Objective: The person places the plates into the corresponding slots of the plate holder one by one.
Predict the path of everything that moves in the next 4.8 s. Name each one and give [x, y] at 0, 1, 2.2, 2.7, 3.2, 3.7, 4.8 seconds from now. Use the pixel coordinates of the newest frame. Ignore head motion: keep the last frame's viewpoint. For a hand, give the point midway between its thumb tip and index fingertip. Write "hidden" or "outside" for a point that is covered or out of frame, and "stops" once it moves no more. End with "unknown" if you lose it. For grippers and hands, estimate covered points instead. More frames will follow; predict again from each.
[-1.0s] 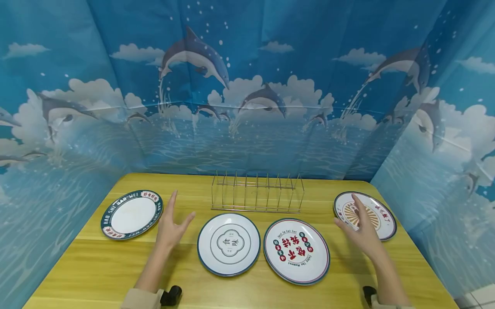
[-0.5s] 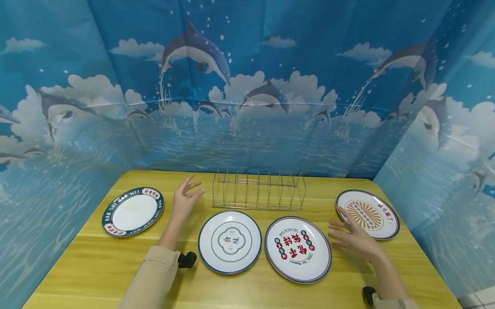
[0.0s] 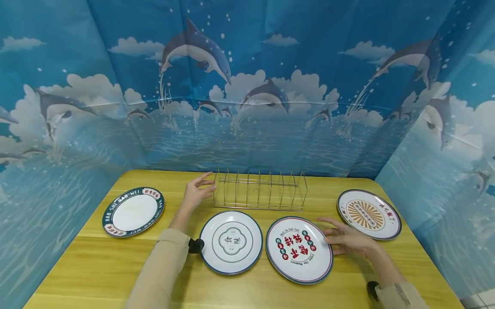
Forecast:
white plate with red characters: [299, 250] [301, 250] [286, 190] [253, 168] [238, 165] [233, 178] [233, 177]
right hand: [328, 228] [326, 237] [317, 181] [273, 162] [246, 162] [236, 172] [260, 212]

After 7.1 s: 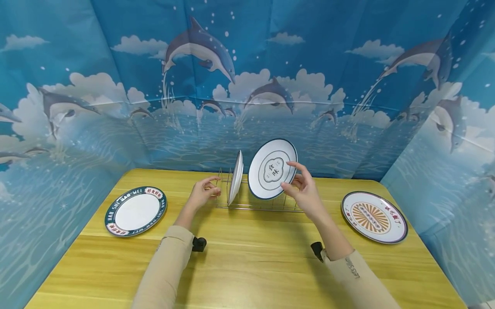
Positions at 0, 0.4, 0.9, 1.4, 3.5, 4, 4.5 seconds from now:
white plate with blue rim and flower outline: [273, 169] [258, 165] [250, 169] [248, 176] stops
right hand: [292, 173] [268, 171] [253, 176] [249, 184] [413, 230] [403, 229] unknown

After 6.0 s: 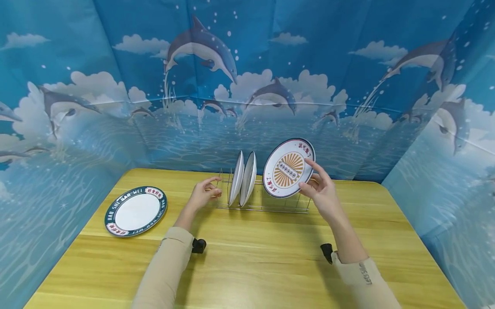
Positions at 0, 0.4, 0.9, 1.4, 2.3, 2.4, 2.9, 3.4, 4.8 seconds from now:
white plate with orange sunburst: [289, 168] [269, 169] [262, 175] [261, 178] stops
left hand: [229, 184] [229, 184] [229, 184] [229, 184] [213, 188] [201, 190] [135, 209] [101, 225] [126, 223]
right hand: [310, 171] [281, 174] [268, 182] [264, 188] [264, 196] [257, 199] [224, 209] [208, 204] [192, 204]

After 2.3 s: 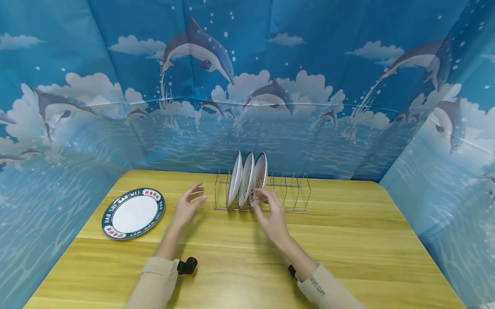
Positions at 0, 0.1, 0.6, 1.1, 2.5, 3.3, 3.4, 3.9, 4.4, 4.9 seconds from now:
white plate with dark green lettered border: [134, 214] [134, 214] [134, 214] [134, 214] [141, 218] [156, 200] [159, 195] [192, 171] [280, 138] [301, 159]
left hand: [211, 189] [199, 191] [133, 211] [98, 228] [124, 226] [139, 210] [141, 205] [173, 183] [209, 179] [224, 181]
right hand: [262, 197] [255, 200] [222, 210] [206, 205] [190, 206] [185, 200] [188, 194] [220, 171] [302, 153] [320, 168]

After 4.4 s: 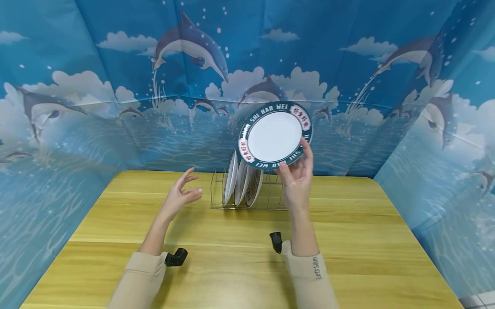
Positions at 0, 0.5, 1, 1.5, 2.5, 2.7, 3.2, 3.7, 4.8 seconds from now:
white plate with red characters: [230, 178] [230, 178] [230, 178] [230, 178] [230, 178] [230, 178] [237, 194] [249, 207] [249, 207]
white plate with blue rim and flower outline: [242, 181] [242, 181] [242, 181] [242, 181] [242, 181] [242, 181] [255, 187] [266, 189] [266, 189]
white plate with orange sunburst: [254, 185] [254, 185] [254, 185] [254, 185] [254, 185] [254, 185] [265, 183] [273, 180] [273, 180]
white plate with dark green lettered border: [275, 136] [297, 156] [278, 169] [268, 176] [266, 178] [266, 178] [277, 178] [279, 171] [279, 171]
metal wire plate rack: [261, 194] [261, 194] [261, 194] [261, 194] [261, 194] [260, 194] [259, 204] [262, 209] [262, 208]
left hand: [205, 178] [220, 180] [223, 181] [223, 182] [223, 182] [223, 182] [235, 209] [257, 230] [240, 208]
right hand: [297, 151] [316, 165] [291, 172] [277, 181] [304, 180] [308, 184] [306, 173] [304, 167] [256, 222]

